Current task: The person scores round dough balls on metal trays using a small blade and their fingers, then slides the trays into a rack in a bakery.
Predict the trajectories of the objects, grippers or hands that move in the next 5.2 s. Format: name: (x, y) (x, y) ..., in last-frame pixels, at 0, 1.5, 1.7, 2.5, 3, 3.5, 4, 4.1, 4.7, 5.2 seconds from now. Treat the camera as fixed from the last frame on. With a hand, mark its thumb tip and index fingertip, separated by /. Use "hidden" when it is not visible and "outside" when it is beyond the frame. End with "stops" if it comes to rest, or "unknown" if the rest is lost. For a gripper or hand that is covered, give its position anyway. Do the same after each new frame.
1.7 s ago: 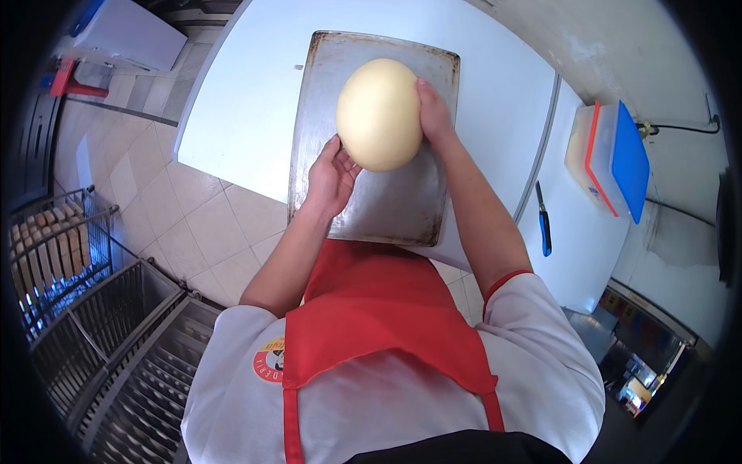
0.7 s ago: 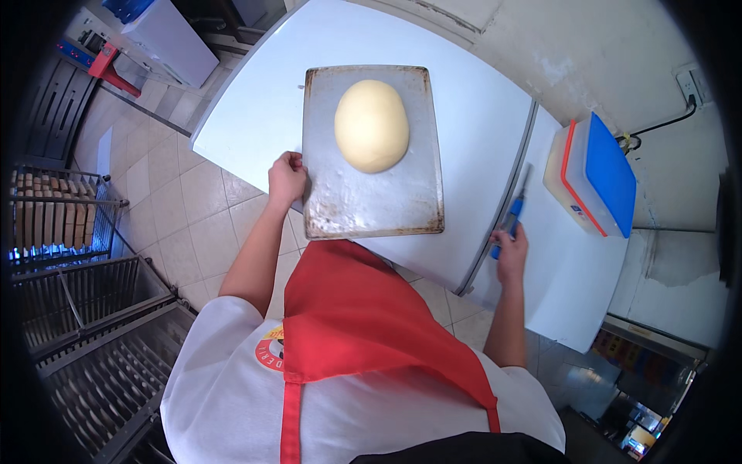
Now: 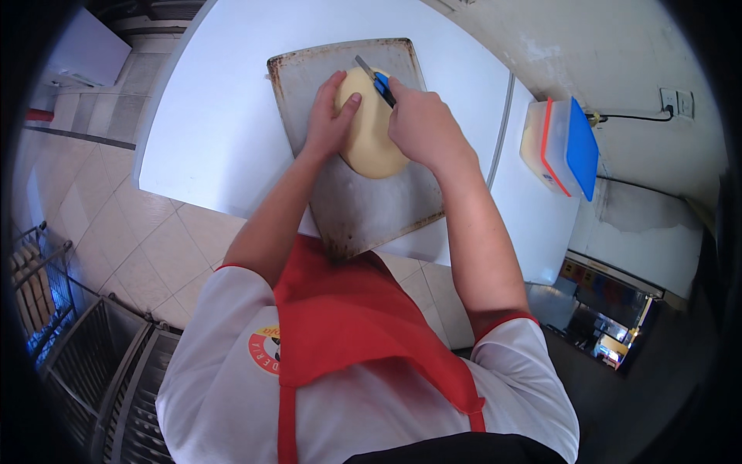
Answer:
blue and black utility knife: (381, 87) (404, 104) (390, 98) (482, 203) (493, 210) stops
left hand: (356, 97)/(344, 75) (356, 97)/(341, 75) (357, 98)/(341, 75) (336, 239)/(325, 183) (327, 114)/(319, 95) (361, 77)/(355, 76) (361, 84)/(353, 79) (361, 83)/(354, 77) (361, 93)/(360, 84) (362, 121)/(360, 107)
right hand: (401, 109)/(395, 84) (408, 140)/(408, 107) (405, 130)/(401, 97) (471, 220)/(485, 203) (447, 146)/(447, 155) (375, 80)/(373, 78) (383, 87)/(381, 82) (380, 84)/(378, 81) (387, 102)/(388, 92) (391, 121)/(391, 113)

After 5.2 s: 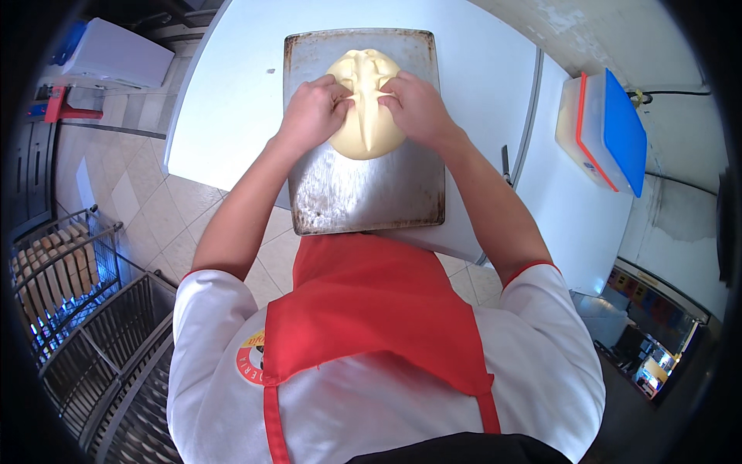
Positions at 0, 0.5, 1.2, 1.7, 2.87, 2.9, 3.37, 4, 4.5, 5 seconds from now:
metal baking tray: (364, 130) (364, 130) (364, 130) (364, 130) (300, 137) (301, 141) (267, 171) (130, 334) (120, 337) (125, 347)
oval dough ball: (365, 103) (365, 103) (365, 103) (365, 103) (294, 110) (298, 115) (254, 147) (94, 318) (84, 324) (94, 335)
left hand: (350, 102)/(348, 90) (349, 130)/(348, 112) (352, 146)/(348, 135) (360, 162)/(352, 154) (260, 191)/(264, 189) (257, 191)/(261, 188) (234, 213)/(236, 207) (120, 433)/(118, 431) outside outside
right hand: (382, 101)/(384, 93) (386, 132)/(387, 115) (380, 144)/(383, 133) (382, 162)/(391, 152) (361, 95)/(364, 96) (353, 96)/(355, 98) (309, 128)/(305, 126) (142, 298)/(134, 294) (131, 303)/(121, 297) (126, 312)/(120, 305)

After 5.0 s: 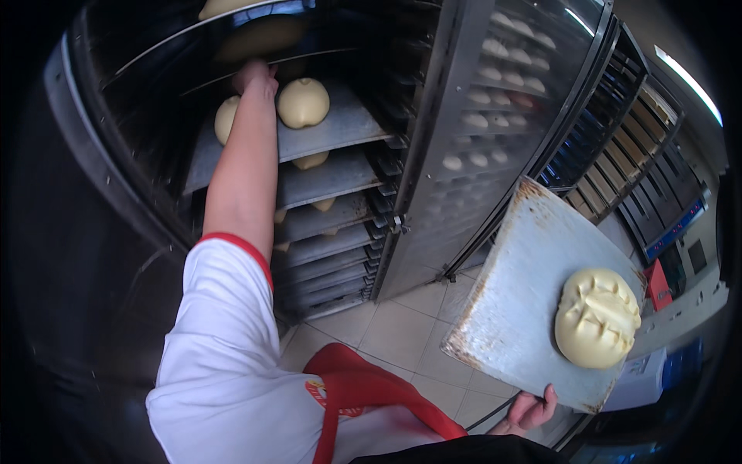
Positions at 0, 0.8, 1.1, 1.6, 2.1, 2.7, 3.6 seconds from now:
metal baking tray: (551, 298) (508, 306) (372, 306) (268, 82) hidden hidden hidden
oval dough ball: (597, 318) (519, 311) (443, 277) (289, 41) (257, 28) hidden hidden
metal baking tray: (264, 63) (269, 458) outside outside outside outside outside
oval dough ball: (261, 38) hidden hidden hidden outside outside outside
left hand: (253, 52)/(251, 57) outside unknown
right hand: (551, 390)/(558, 365) (516, 361)/(516, 321) (454, 322)/(440, 280) (268, 77)/(270, 61) (252, 319)/(251, 321) (261, 437)/(262, 434) outside

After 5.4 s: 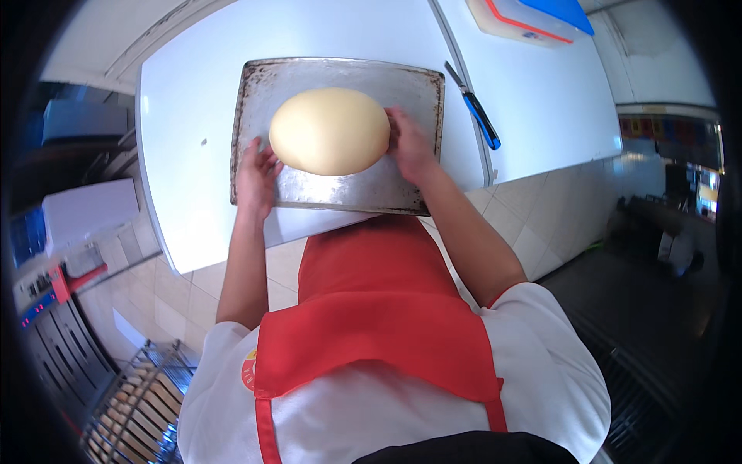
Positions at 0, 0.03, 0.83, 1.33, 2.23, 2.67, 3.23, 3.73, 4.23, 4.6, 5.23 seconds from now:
blue and black utility knife: (474, 106) (474, 106) (346, 83) (269, 141) (415, 147) (501, 133) (524, 132) stops
metal baking tray: (337, 135) (337, 135) (337, 135) (337, 135) (337, 135) (336, 138) (328, 153) stops
oval dough ball: (329, 131) (328, 132) (323, 136) (323, 136) (323, 136) (318, 134) (313, 149) stops
left hand: (250, 142)/(259, 140) (254, 144)/(261, 140) (302, 161)/(278, 168) (319, 153)/(284, 161) (329, 202)/(313, 204) (365, 205)/(356, 216) (271, 193)/(259, 191) (274, 127)/(275, 127) (267, 133)/(260, 128) (273, 131)/(264, 130) (283, 146)/(277, 141)
right hand: (399, 111)/(384, 113) (394, 111)/(379, 114) (393, 93)/(371, 70) (295, 111)/(279, 114) (444, 147)/(417, 133) (506, 146)/(497, 125) (400, 91)/(387, 86) (286, 111)/(284, 116) (287, 106)/(280, 103) (286, 113)/(285, 108) (305, 120)/(298, 116)

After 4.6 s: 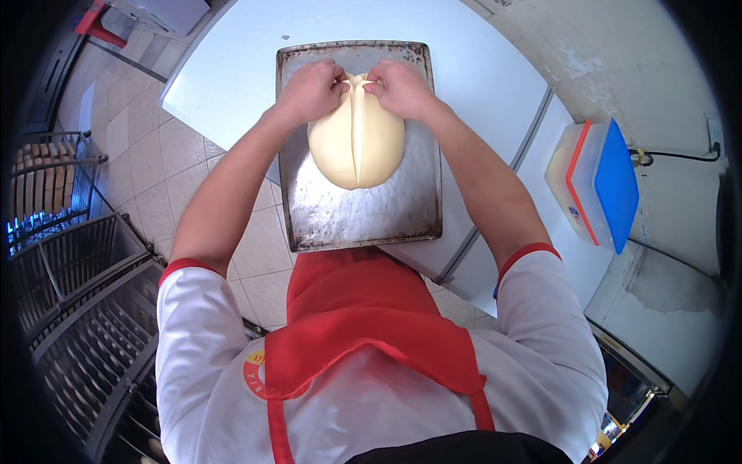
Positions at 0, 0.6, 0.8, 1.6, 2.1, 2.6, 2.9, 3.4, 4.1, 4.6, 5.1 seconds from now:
metal baking tray: (361, 146) (361, 146) (361, 146) (361, 146) (361, 146) (361, 146) (361, 146) (356, 141) (324, 127) (161, 420) outside
oval dough ball: (356, 132) (356, 132) (356, 132) (356, 132) (356, 132) (356, 132) (356, 132) (353, 120) (317, 92) (109, 418) outside
left hand: (347, 88)/(341, 80) (341, 106)/(341, 97) (336, 118)/(335, 104) (343, 155)/(340, 137) (343, 173)/(336, 162) (346, 178)/(338, 172) (355, 177)/(351, 174) (279, 178)/(281, 180) (239, 198)/(243, 195) outside (313, 380)/(314, 379)
right hand: (369, 87)/(371, 83) (375, 106)/(374, 98) (381, 118)/(382, 102) (373, 152)/(378, 135) (377, 174)/(381, 158) (372, 178)/(377, 167) (365, 176)/(370, 167) (431, 151)/(444, 139) (412, 77)/(385, 72) (124, 353)/(116, 363) outside

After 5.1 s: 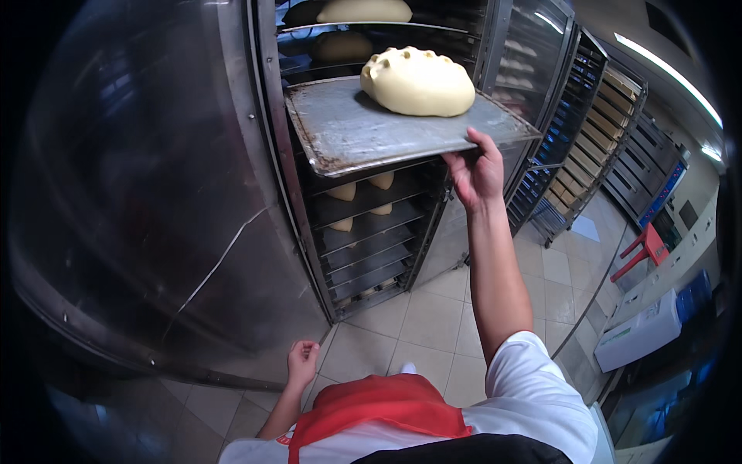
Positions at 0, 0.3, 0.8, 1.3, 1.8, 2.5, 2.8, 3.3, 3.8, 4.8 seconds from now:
metal baking tray: (400, 122) (384, 90) (357, 80) (357, 80) (357, 80) hidden hidden hidden hidden hidden
oval dough ball: (417, 82) (383, 61) (358, 57) (358, 57) (358, 57) hidden hidden hidden hidden hidden
metal baking tray: (369, 24) (369, 24) (369, 24) (384, 27) (490, 254) outside outside stops
oval dough ball: (364, 10) (364, 10) (364, 10) (384, 6) (544, 207) outside outside outside outside outside
left hand: (317, 343)/(316, 343) (335, 330)/(333, 330) (361, 305)/(359, 307) (380, 280)/(378, 278) (399, 163)/(443, 190) (469, 456)/(472, 460) outside outside outside outside
right hand: (473, 127)/(458, 116) (420, 93)/(409, 85) (391, 49)/(376, 59) (414, 20)/(399, 14) (594, 292)/(575, 265) outside outside outside outside outside

